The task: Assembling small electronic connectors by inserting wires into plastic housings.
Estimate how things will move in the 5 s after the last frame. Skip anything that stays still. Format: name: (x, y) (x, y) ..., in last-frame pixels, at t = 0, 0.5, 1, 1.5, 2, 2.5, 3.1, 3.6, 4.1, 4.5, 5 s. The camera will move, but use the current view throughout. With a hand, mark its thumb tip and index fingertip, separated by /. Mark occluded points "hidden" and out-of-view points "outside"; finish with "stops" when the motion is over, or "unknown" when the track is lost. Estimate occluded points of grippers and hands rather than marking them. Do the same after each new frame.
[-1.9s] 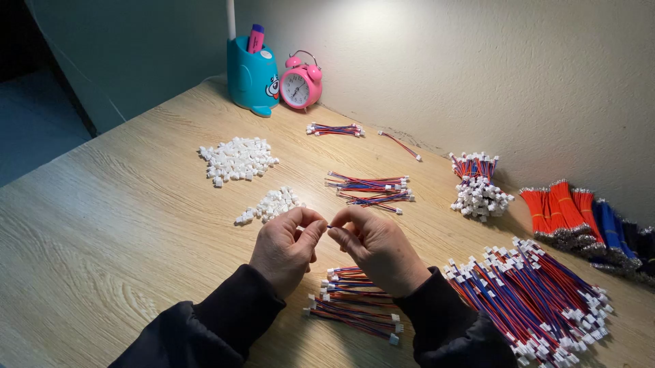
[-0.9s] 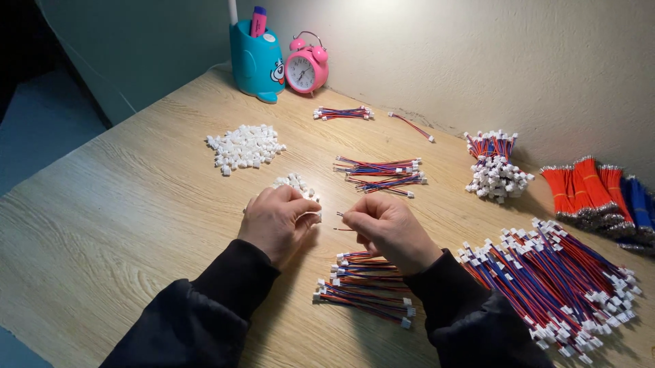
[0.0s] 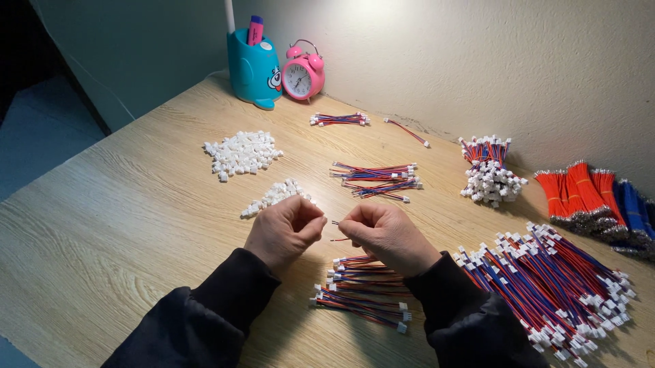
white plastic connector housing: (323, 218) (331, 222) (329, 222) (332, 225) (333, 226) (334, 228) (332, 223) (327, 226) (325, 220) (326, 220) (330, 223)
left hand: (322, 220)/(321, 217) (329, 227)/(330, 217) (326, 225)/(326, 210) (330, 227)/(326, 213) (333, 227)/(329, 213) (333, 230)/(330, 215) (332, 224)/(329, 212) (327, 225)/(331, 221) stops

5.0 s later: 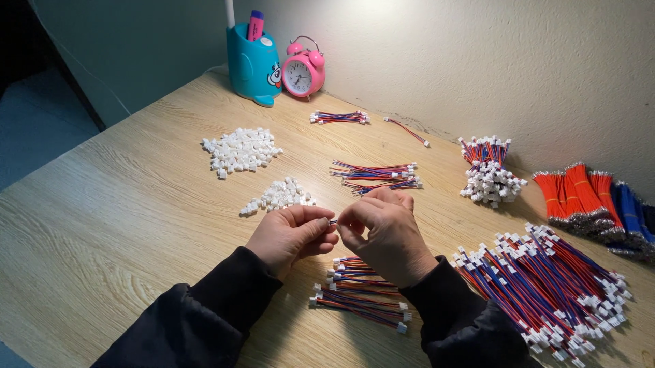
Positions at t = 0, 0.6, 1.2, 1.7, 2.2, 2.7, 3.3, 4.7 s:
red, blue and black wire set: (337, 222) (366, 223) (387, 258) (360, 261) stops
red, blue and black wire set: (372, 193) (385, 194) (393, 194) (363, 191) (350, 213) (344, 223) (338, 220) (337, 224)
white plastic connector housing: (331, 222) (332, 221) (329, 241) (325, 259) stops
left hand: (327, 222)/(332, 217) (332, 222)/(336, 216) (365, 298)/(371, 263) (340, 217)/(337, 194) (336, 219)/(334, 228) (328, 222)/(329, 229) (331, 221)/(330, 221) (332, 217)/(333, 222)
right hand: (341, 225)/(342, 226) (375, 191)/(372, 188) (403, 199)/(404, 202) (373, 198)/(377, 189) (362, 215)/(360, 206) (351, 214)/(351, 203) (348, 220)/(349, 227) (343, 224)/(339, 225)

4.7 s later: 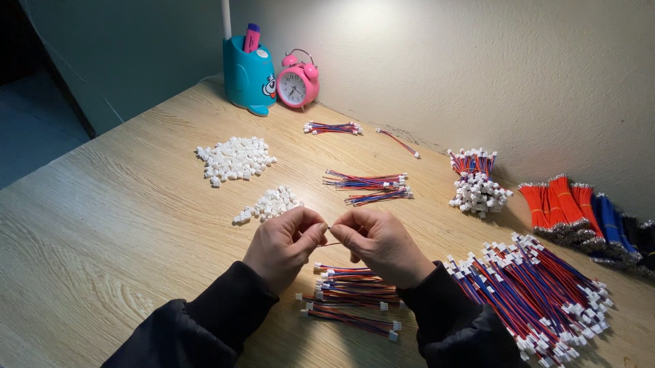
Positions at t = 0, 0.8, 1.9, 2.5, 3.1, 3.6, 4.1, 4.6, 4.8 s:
left hand: (325, 225)/(326, 230) (313, 219)/(305, 224) (328, 228)/(327, 225) (327, 225)/(328, 222) (319, 223)/(321, 217) stops

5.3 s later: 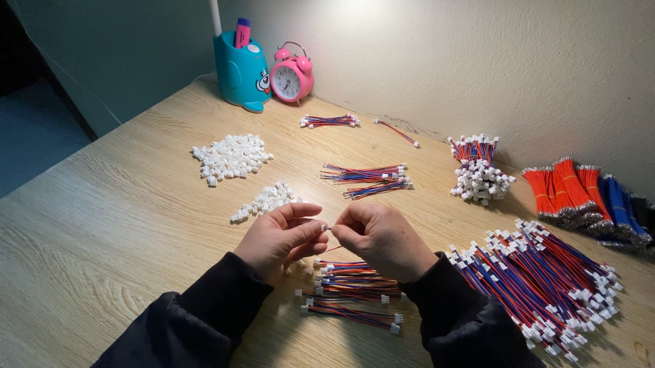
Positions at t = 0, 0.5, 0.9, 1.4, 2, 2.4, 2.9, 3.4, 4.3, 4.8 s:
red, blue and black wire set: (333, 232) (333, 231) (332, 231) (330, 232) (329, 228) (325, 222) (326, 221) (325, 222) (344, 251) hidden
white plastic connector housing: (323, 227) (324, 226) (325, 226) (324, 227) (323, 222) (317, 220) (317, 221) (316, 220) (331, 251) hidden
left hand: (320, 225)/(319, 213) (321, 223)/(317, 212) (322, 225)/(319, 213) (322, 226)/(319, 213) (320, 222)/(317, 207) (314, 218)/(313, 208) (313, 218)/(312, 208) (313, 219)/(312, 209) (331, 256)/(322, 252) (301, 232)/(299, 234)
right hand: (337, 229)/(338, 235) (335, 226)/(338, 232) (334, 226)/(334, 231) (334, 227)/(331, 230) (332, 221)/(327, 225) (327, 228)/(327, 227) (333, 224)/(336, 228) (332, 225)/(335, 229) (344, 254)/(349, 249) (413, 177)/(405, 170)

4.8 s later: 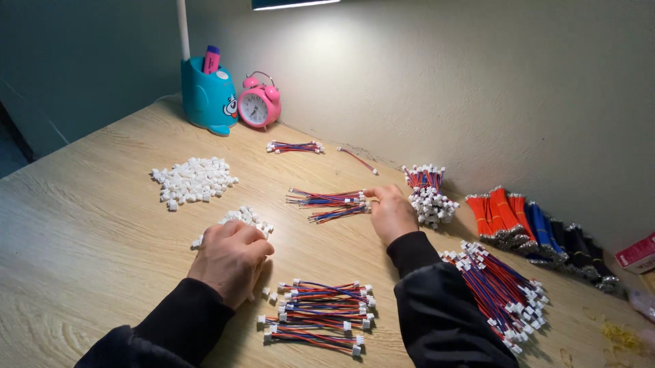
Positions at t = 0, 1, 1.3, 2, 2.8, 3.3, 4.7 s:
red, blue and black wire set: (348, 197) (321, 220) (327, 247) (305, 251) (303, 242) (299, 238) (297, 257)
left hand: (264, 256)/(262, 257) (293, 241)/(295, 222) (321, 248)/(326, 252) (301, 251)/(302, 255) (294, 242)/(295, 245) (292, 237)/(294, 244) (272, 247)/(277, 241)
right hand: (371, 202)/(365, 195) (342, 228)/(343, 210) (323, 255)/(322, 233) (308, 252)/(310, 249) (312, 242)/(306, 238) (306, 242)/(305, 243) (304, 257)/(303, 261)

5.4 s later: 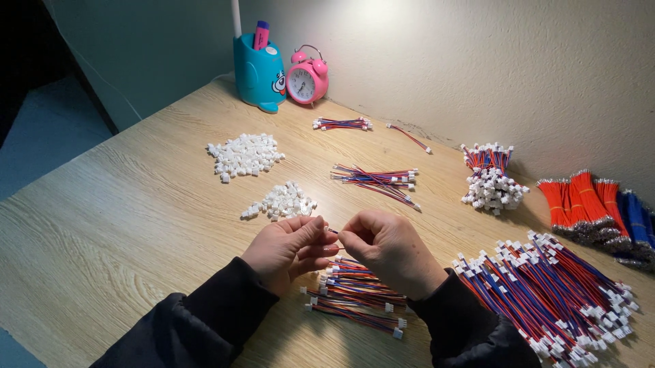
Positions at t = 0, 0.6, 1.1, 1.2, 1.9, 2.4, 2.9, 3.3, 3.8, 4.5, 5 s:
red, blue and black wire set: (336, 234) (337, 237) (337, 241) (336, 241) (331, 228) (332, 231) (332, 231) (373, 266) stops
red, blue and black wire set: (390, 193) (390, 193) (390, 193) (390, 193) (390, 193) (390, 193) (390, 193) (390, 193) (390, 188) (345, 228) (355, 223)
white plastic connector housing: (325, 227) (328, 230) (332, 238) (332, 238) (322, 228) (324, 229) (325, 230) hidden hidden (341, 258) (341, 258)
left hand: (324, 218)/(329, 229) (324, 219)/(329, 230) (332, 224)/(332, 235) (331, 223)/(331, 234) (321, 215)/(321, 218) (322, 217)/(321, 215) (321, 219)/(321, 215) (341, 245)/(346, 241) (346, 244)/(348, 240) (341, 232)/(349, 233) (322, 223)/(324, 230)
right hand: (345, 235)/(343, 242) (344, 235)/(344, 242) (340, 235)/(343, 242) (340, 235)/(341, 242) (339, 233)/(344, 236) (340, 234)/(344, 239) (335, 233)/(338, 239) (410, 201)/(411, 195) (414, 206)/(415, 209) (349, 234)/(346, 226) (381, 226)/(378, 199)

